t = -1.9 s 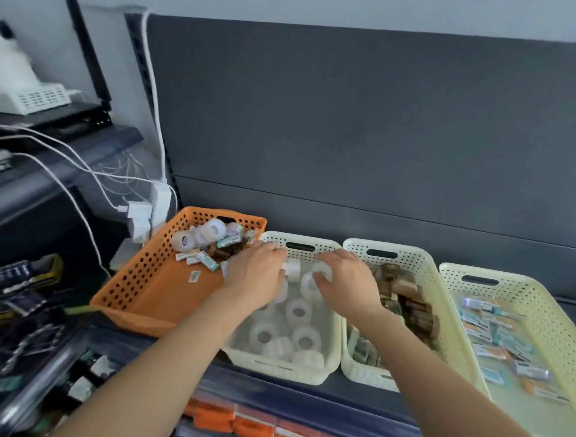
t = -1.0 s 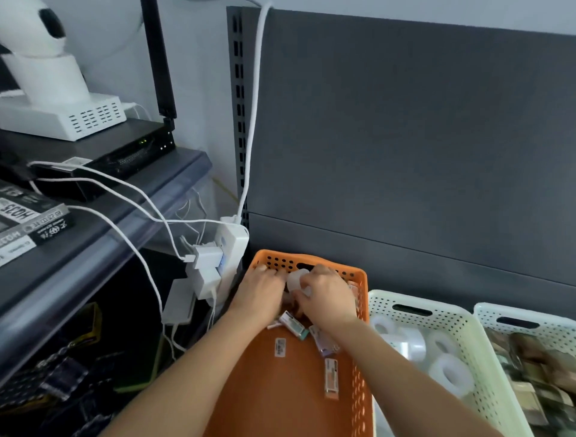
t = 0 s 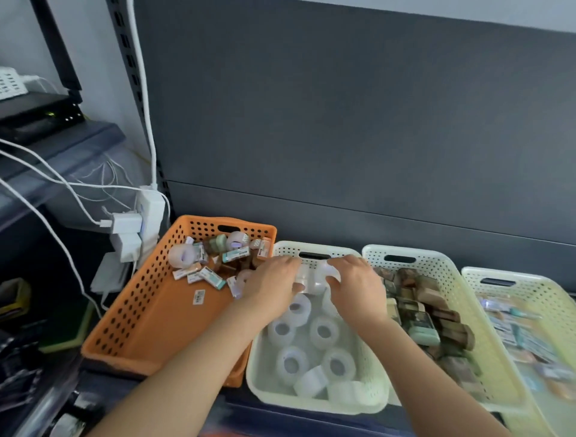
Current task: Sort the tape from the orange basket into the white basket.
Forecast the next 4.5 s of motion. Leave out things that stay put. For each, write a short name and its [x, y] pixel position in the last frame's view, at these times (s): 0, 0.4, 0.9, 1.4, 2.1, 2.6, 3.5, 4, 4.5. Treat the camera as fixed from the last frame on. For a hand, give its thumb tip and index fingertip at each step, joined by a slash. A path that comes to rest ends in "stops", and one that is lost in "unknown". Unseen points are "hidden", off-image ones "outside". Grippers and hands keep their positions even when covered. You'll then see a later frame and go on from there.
clear tape roll: [302, 276] [298, 282] [294, 279] [290, 276] stops
clear tape roll: [325, 275] [313, 278] [317, 277] stops
bunch of small pastel tubes: [212, 278] [212, 278] [212, 278] [212, 278] [214, 297] [192, 300] [308, 268] [499, 317] [560, 376]
bunch of small pastel tubes: hidden hidden hidden hidden [227, 289] [211, 297] [340, 271] [535, 327] [571, 385]
left hand: [301, 276]/[302, 256] [282, 282]/[292, 274] [237, 258]/[238, 244] [197, 262]/[209, 254] [215, 296]/[211, 282] [190, 306]/[187, 300] [316, 272]/[318, 274] [515, 322]/[502, 300] [536, 381]/[530, 380]
right hand: [331, 274]/[329, 261] [326, 279]/[319, 268] [275, 261]/[273, 253] [235, 261]/[227, 244] [225, 281]/[233, 275] [212, 291]/[211, 287] [339, 278]/[330, 272] [524, 331]/[515, 321] [573, 390]/[568, 388]

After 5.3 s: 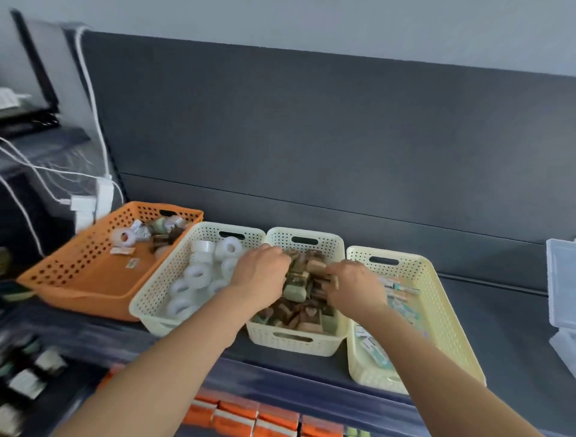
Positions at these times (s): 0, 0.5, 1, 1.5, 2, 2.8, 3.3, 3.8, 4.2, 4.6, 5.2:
clear tape roll: [123, 238] [123, 238] [123, 235] [145, 231] [168, 227] [204, 289] hidden hidden hidden hidden hidden
clear tape roll: hidden hidden hidden hidden [170, 230] [202, 289] hidden hidden hidden hidden hidden
brown translucent sharpener: [159, 243] [159, 243] [159, 243] [159, 243] [159, 243] [159, 243] [159, 243] [164, 243] [169, 245] [160, 223] [274, 258]
brown translucent sharpener: hidden hidden hidden hidden hidden [167, 234] [167, 234] [165, 234] [167, 236] [171, 222] [297, 263]
left hand: [282, 270]/[286, 264] [146, 256]/[157, 251] [102, 248]/[116, 248] [120, 243]/[126, 238] [146, 219]/[150, 218] [180, 283]/[184, 285] [175, 264]/[181, 260] [154, 244]/[158, 232] [158, 245]/[164, 237] [155, 224]/[159, 213] [267, 261]/[272, 244]
right hand: [328, 278]/[322, 267] [185, 255]/[189, 245] [152, 246]/[157, 251] [165, 245]/[165, 249] [169, 229]/[173, 232] [191, 294]/[207, 279] [188, 268]/[190, 268] [160, 237]/[170, 226] [167, 237]/[169, 227] [162, 225]/[174, 212] [293, 264]/[300, 256]

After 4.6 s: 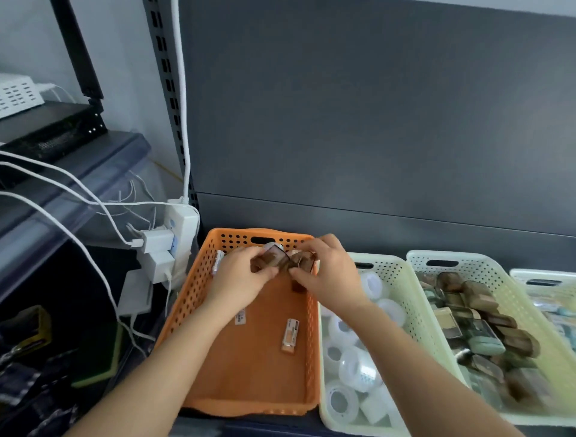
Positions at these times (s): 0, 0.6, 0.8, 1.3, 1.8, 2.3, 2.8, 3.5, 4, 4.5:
brown translucent sharpener: [271, 259] [470, 307] [468, 304] hidden hidden hidden hidden hidden hidden hidden
brown translucent sharpener: [301, 262] [501, 311] [499, 311] [488, 300] hidden hidden hidden hidden hidden hidden
green-capped sharpener: [250, 257] [250, 257] [250, 257] [250, 257] [250, 257] [250, 257] [258, 258] [250, 258] [327, 264] [479, 332]
brown translucent sharpener: hidden hidden hidden hidden hidden [297, 284] [297, 284] [264, 277] [358, 272] [511, 339]
left hand: [279, 266]/[272, 247] [469, 315]/[462, 288] [467, 319]/[466, 297] [449, 319]/[462, 275] [395, 291]/[392, 280] [265, 286]/[265, 274] [242, 266]/[255, 236] [251, 258]/[248, 247] [333, 265]/[325, 247] [502, 335]/[479, 308]
right hand: [293, 268]/[299, 247] [498, 314]/[499, 301] [507, 328]/[512, 317] [506, 313]/[485, 295] [446, 298]/[435, 282] [313, 277]/[305, 270] [296, 261]/[289, 261] [262, 276]/[268, 266] [364, 279]/[367, 267] [524, 354]/[513, 325]

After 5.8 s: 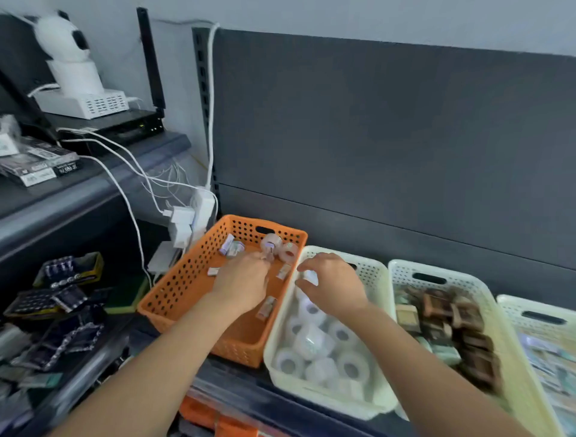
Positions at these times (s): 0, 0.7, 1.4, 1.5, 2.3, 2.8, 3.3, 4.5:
bunch of small pastel tubes: [214, 271] [224, 267] [235, 264] [235, 263] [239, 261] [344, 287] [565, 376] hidden
bunch of small pastel tubes: hidden [252, 258] [255, 278] [252, 281] [267, 254] [376, 294] outside hidden
left hand: [265, 272]/[269, 265] [229, 270]/[245, 257] [223, 277]/[239, 265] [224, 292]/[233, 277] [247, 269]/[252, 255] [353, 297]/[358, 281] outside [476, 349]/[475, 336]
right hand: [297, 275]/[295, 264] [256, 260]/[249, 246] [254, 285]/[259, 269] [251, 288]/[258, 276] [261, 258]/[262, 252] [375, 300]/[374, 287] outside [526, 355]/[510, 334]

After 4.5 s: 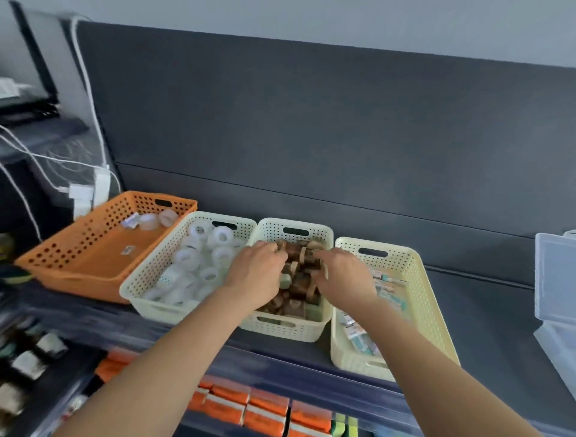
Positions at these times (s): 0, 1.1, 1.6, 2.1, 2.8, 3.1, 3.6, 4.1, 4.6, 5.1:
clear tape roll: [148, 221] [148, 221] [150, 221] [155, 227] [194, 233] hidden hidden hidden hidden hidden
clear tape roll: [168, 217] [168, 217] [158, 216] [156, 224] [207, 233] [207, 254] hidden hidden hidden hidden
bunch of small pastel tubes: [131, 221] [131, 221] [131, 221] [131, 221] [131, 221] [131, 221] [131, 221] [138, 217] [142, 229] [146, 242]
bunch of small orange-capped tubes: hidden hidden hidden hidden hidden [167, 233] [167, 233] [165, 240] [164, 247] [154, 259]
left hand: [280, 265]/[285, 258] [90, 245]/[102, 245] [120, 233]/[143, 217] [137, 222]/[146, 222] [177, 227]/[183, 231] [181, 253]/[195, 244] [138, 229]/[150, 228] [120, 232]/[133, 220] [133, 230]/[148, 228] [136, 246]/[146, 228]
right hand: [315, 266]/[313, 255] [137, 237]/[144, 226] [158, 221]/[159, 213] [158, 218]/[162, 223] [207, 238]/[211, 237] [202, 259]/[209, 248] [174, 232]/[177, 226] [172, 238]/[171, 230] [163, 241]/[166, 238] [148, 271]/[159, 253]

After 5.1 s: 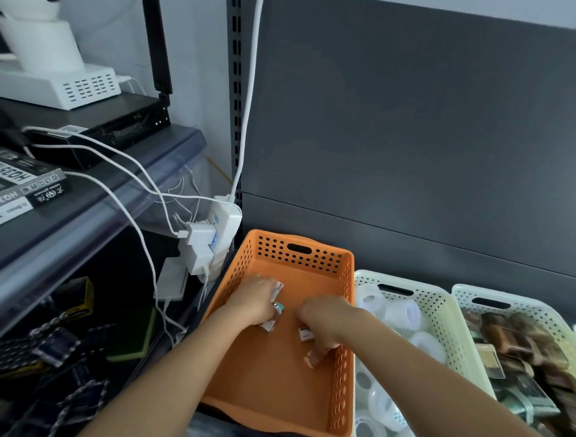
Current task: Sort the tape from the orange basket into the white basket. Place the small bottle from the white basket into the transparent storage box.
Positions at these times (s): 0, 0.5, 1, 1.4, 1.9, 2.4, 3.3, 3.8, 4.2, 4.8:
bunch of small pastel tubes: [276, 298] [284, 307] [283, 292] [351, 259] outside outside hidden hidden hidden hidden
bunch of small orange-capped tubes: [307, 334] [299, 331] [293, 312] [376, 278] outside outside hidden hidden hidden hidden
left hand: [276, 311]/[277, 281] [267, 320]/[274, 293] [283, 285]/[283, 285] [353, 259]/[351, 261] outside outside outside outside outside outside
right hand: [311, 358]/[309, 324] [310, 340]/[309, 323] [297, 315]/[295, 311] [384, 284]/[374, 270] outside outside outside outside outside outside

